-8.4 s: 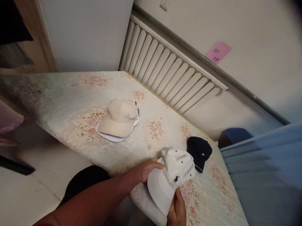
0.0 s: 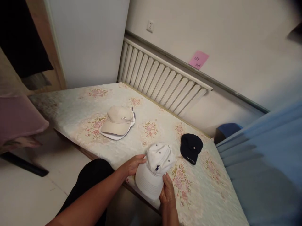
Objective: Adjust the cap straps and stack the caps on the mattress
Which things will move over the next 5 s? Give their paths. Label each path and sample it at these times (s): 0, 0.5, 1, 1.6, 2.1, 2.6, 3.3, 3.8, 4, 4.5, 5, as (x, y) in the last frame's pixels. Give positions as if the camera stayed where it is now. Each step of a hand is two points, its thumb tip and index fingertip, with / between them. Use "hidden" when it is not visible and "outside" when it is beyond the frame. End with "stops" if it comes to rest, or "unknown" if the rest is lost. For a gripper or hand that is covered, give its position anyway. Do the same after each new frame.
white baseball cap with dark pony logo: (155, 169) (155, 173) (155, 174) (155, 173) (154, 175) stops
left hand: (147, 162)/(151, 159) (147, 165)/(149, 163) (147, 166)/(151, 164) (147, 166)/(152, 162) (148, 168)/(155, 162) (148, 167)/(154, 162) (148, 163)/(154, 164) (147, 159)/(156, 166) stops

